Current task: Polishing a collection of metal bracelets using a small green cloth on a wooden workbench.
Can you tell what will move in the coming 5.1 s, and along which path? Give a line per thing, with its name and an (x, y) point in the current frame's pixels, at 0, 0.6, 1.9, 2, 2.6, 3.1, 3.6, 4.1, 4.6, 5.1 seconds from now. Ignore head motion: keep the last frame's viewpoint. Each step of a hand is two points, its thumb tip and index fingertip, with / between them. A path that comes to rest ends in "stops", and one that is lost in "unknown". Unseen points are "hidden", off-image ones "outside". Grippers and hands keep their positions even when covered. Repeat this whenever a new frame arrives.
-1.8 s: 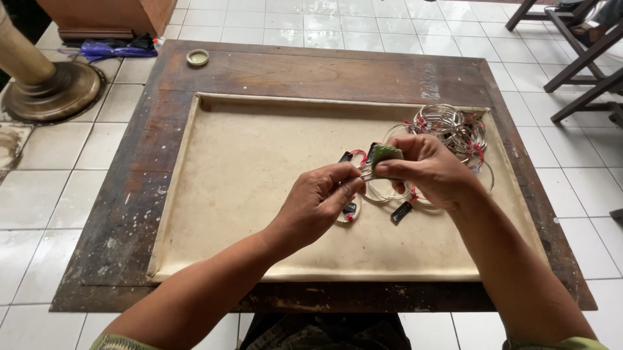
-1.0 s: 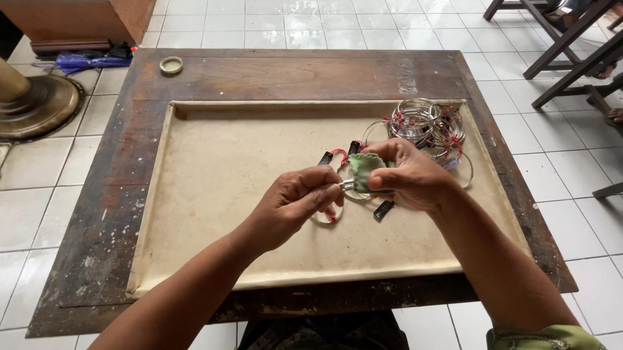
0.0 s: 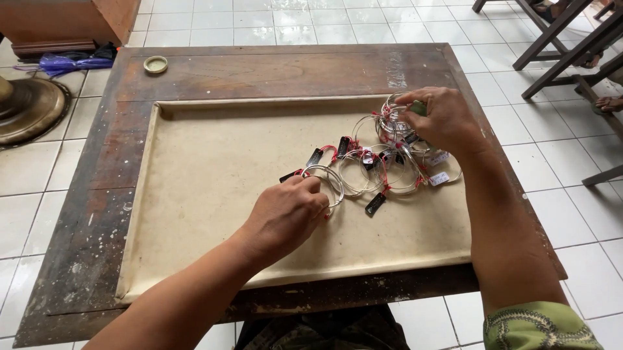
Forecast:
small green polishing cloth: (418, 108) (466, 105) (403, 150) (391, 158) (360, 149) (331, 148) (357, 187) (367, 191) (357, 184) (356, 189)
multi-band silver bracelet: (322, 187) (321, 189) (316, 202) stops
silver bangle with tags: (401, 117) (421, 104) (363, 140) (353, 145) (351, 151) (337, 161) (346, 174) stops
left hand: (324, 208)/(316, 214) (327, 200)/(320, 195) (336, 175)/(340, 138) (329, 162)/(338, 145) (333, 175)/(344, 173) (321, 162)/(335, 164) (330, 181)/(339, 193) (332, 187)/(335, 199) (328, 182)/(335, 195) (335, 186)/(336, 199)
right hand: (398, 116)/(397, 104) (431, 92)/(438, 82) (384, 123)/(380, 115) (370, 127)/(365, 122) (380, 129)/(381, 117) (346, 157)/(340, 155) (373, 167)/(360, 177) (377, 171)/(363, 178) (374, 170)/(361, 176) (362, 175)/(357, 180)

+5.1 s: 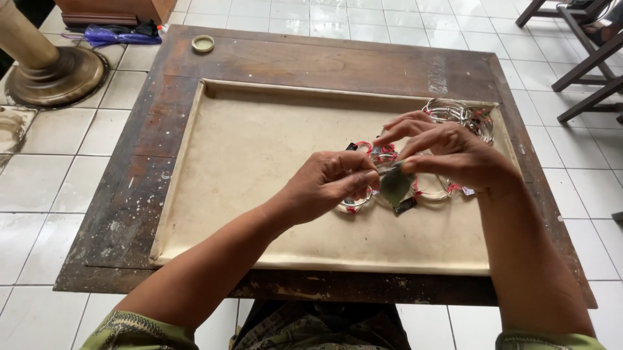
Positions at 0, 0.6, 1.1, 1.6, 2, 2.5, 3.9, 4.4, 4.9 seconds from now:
small green polishing cloth: (394, 185) (408, 184) (372, 136) (379, 118) (369, 137) (350, 144) (376, 125) (367, 140) (379, 116)
silver bangle with tags: (389, 170) (393, 168) (384, 161) (378, 156) (374, 162) (378, 156) (372, 157) (372, 162) (374, 152)
left hand: (376, 178)/(374, 191) (375, 171)/(377, 182) (364, 154)/(374, 172) (372, 161)/(379, 179) (371, 163)/(379, 184) (375, 176)/(370, 191) (366, 155)/(375, 176) (366, 166)/(377, 183) (365, 157)/(374, 179)
right hand: (403, 171)/(396, 176) (416, 162)/(409, 175) (390, 143)/(388, 132) (394, 132)/(388, 135) (374, 147)/(371, 151) (361, 147)/(365, 157) (382, 133)/(375, 140) (377, 140)/(370, 146) (382, 136)/(380, 134)

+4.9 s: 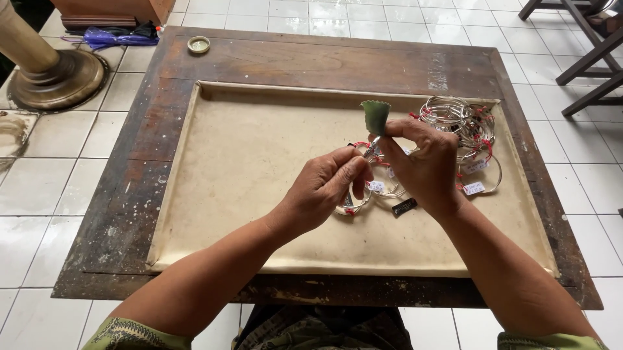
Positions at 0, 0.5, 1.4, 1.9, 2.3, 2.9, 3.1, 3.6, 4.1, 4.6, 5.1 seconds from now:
small green polishing cloth: (376, 117) (376, 120) (369, 126) (383, 117) (386, 121) (386, 115) (380, 142) (396, 187) (377, 169) (385, 180) (372, 167)
silver bangle with tags: (371, 154) (373, 154) (373, 158) (377, 152) (383, 155) (376, 147) (365, 142) (383, 184) (369, 170) (378, 177) (367, 169)
left hand: (361, 159)/(371, 181) (365, 169)/(370, 191) (365, 179)/(367, 193) (368, 163)/(381, 178) (369, 181)/(380, 183) (364, 165)/(376, 177) (330, 128)/(346, 143) (359, 167)/(365, 191) (353, 152)/(361, 176) (361, 166)/(353, 196) (357, 149)/(361, 174)
right hand: (379, 137)/(377, 135) (376, 133)/(376, 134) (361, 141)/(360, 134) (382, 129)/(384, 133) (366, 136)/(365, 136) (375, 136)/(371, 136) (379, 161)/(374, 156) (419, 199)/(410, 202) (386, 177)/(382, 181) (404, 179)/(395, 187) (382, 169)/(372, 174)

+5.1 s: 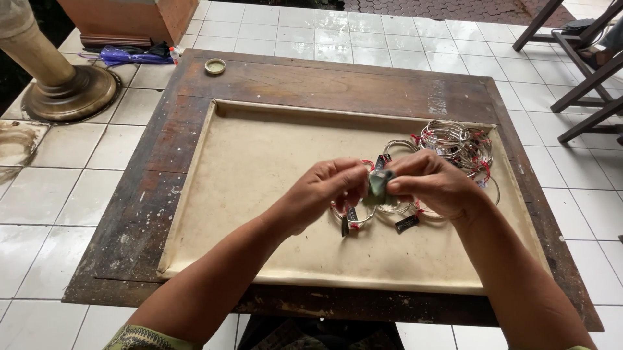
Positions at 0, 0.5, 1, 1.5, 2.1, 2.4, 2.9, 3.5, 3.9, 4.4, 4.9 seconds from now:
small green polishing cloth: (379, 187) (379, 202) (380, 203) (393, 197) (394, 196) (363, 167) (366, 160) (359, 159) (381, 151) (385, 143) (369, 170)
silver bangle with tags: (374, 189) (375, 192) (376, 192) (386, 194) (386, 189) (364, 188) (364, 182) (384, 182) (370, 178) (385, 171) (352, 164)
left hand: (365, 169)/(368, 193) (370, 180)/(376, 201) (374, 185)/(373, 208) (369, 186)/(372, 208) (361, 182)/(372, 197) (363, 174)/(369, 200) (363, 174)/(374, 194) (384, 206)/(381, 218) (361, 175)/(376, 194) (373, 187)/(386, 186) (335, 142)/(350, 133)
right hand: (388, 189)/(378, 193) (387, 199)/(375, 198) (388, 199)/(379, 202) (407, 192)/(396, 193) (407, 192)/(398, 203) (371, 181)/(367, 174) (377, 168)/(366, 161) (362, 169)/(365, 184) (384, 161)/(381, 154) (383, 158)/(383, 157) (358, 187)/(365, 184)

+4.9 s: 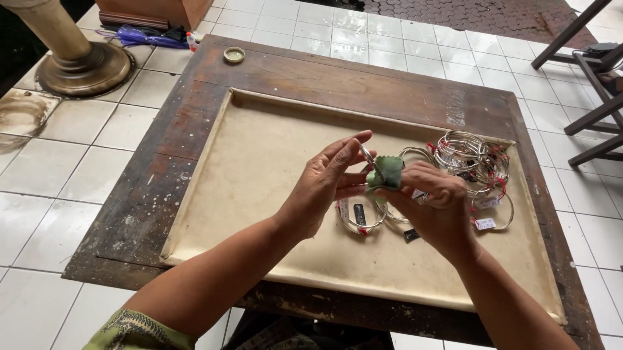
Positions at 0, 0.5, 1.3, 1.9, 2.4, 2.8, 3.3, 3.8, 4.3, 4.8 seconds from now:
small green polishing cloth: (386, 173) (370, 176) (366, 176) (370, 188) (365, 189) (361, 187) (388, 162) (394, 159) (397, 165) (385, 182)
silver bangle with tags: (370, 165) (363, 171) (362, 161) (368, 169) (363, 169) (366, 169) (389, 180) (394, 185) (397, 191) (388, 201)
left hand: (356, 141)/(370, 134) (356, 142)/(366, 138) (368, 158)/(367, 133) (370, 164)/(369, 138) (369, 163)/(368, 141) (373, 166)/(372, 140) (383, 187)/(397, 195) (385, 198)/(391, 204) (387, 204)/(392, 208) (385, 202)/(393, 218)
right hand: (374, 190)/(382, 187) (376, 190)/(374, 182) (372, 186)/(371, 178) (372, 186)/(371, 182) (371, 194)/(373, 189) (367, 194)/(369, 194) (399, 166)/(394, 164) (402, 162)/(397, 155) (401, 163)/(399, 163) (388, 192)/(390, 178)

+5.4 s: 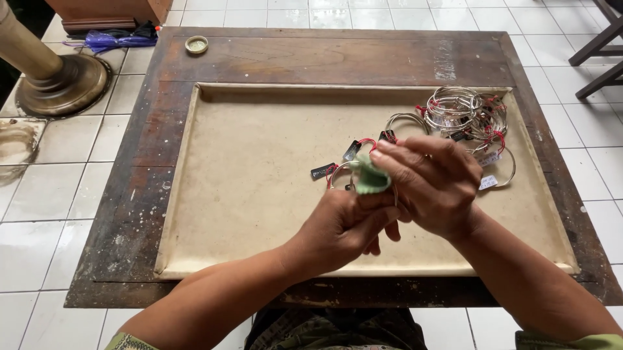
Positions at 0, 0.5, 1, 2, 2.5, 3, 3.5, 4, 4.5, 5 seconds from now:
small green polishing cloth: (370, 175) (378, 141) (361, 163) (383, 135) (385, 134) (369, 145) (356, 164) (356, 166) (377, 135) (374, 149)
silver bangle with tags: (387, 194) (377, 170) (369, 179) (378, 166) (385, 167) (382, 170) (363, 184) (365, 185) (391, 159) (372, 170)
left hand: (395, 212)/(402, 224) (375, 187)/(383, 201) (364, 176)/(377, 191) (371, 180)/(382, 197) (379, 187)/(382, 208) (382, 200)/(377, 214) (364, 176)/(371, 199) (366, 178)/(371, 205) (374, 187)/(375, 198) (360, 164)/(370, 185)
right hand: (378, 167)/(373, 160) (383, 143)/(388, 145) (387, 153)/(381, 153) (387, 138)/(390, 138) (387, 133)/(387, 137) (360, 153)/(359, 154) (373, 163)/(367, 161) (372, 161)/(368, 161) (365, 146)/(367, 148) (383, 143)/(383, 147)

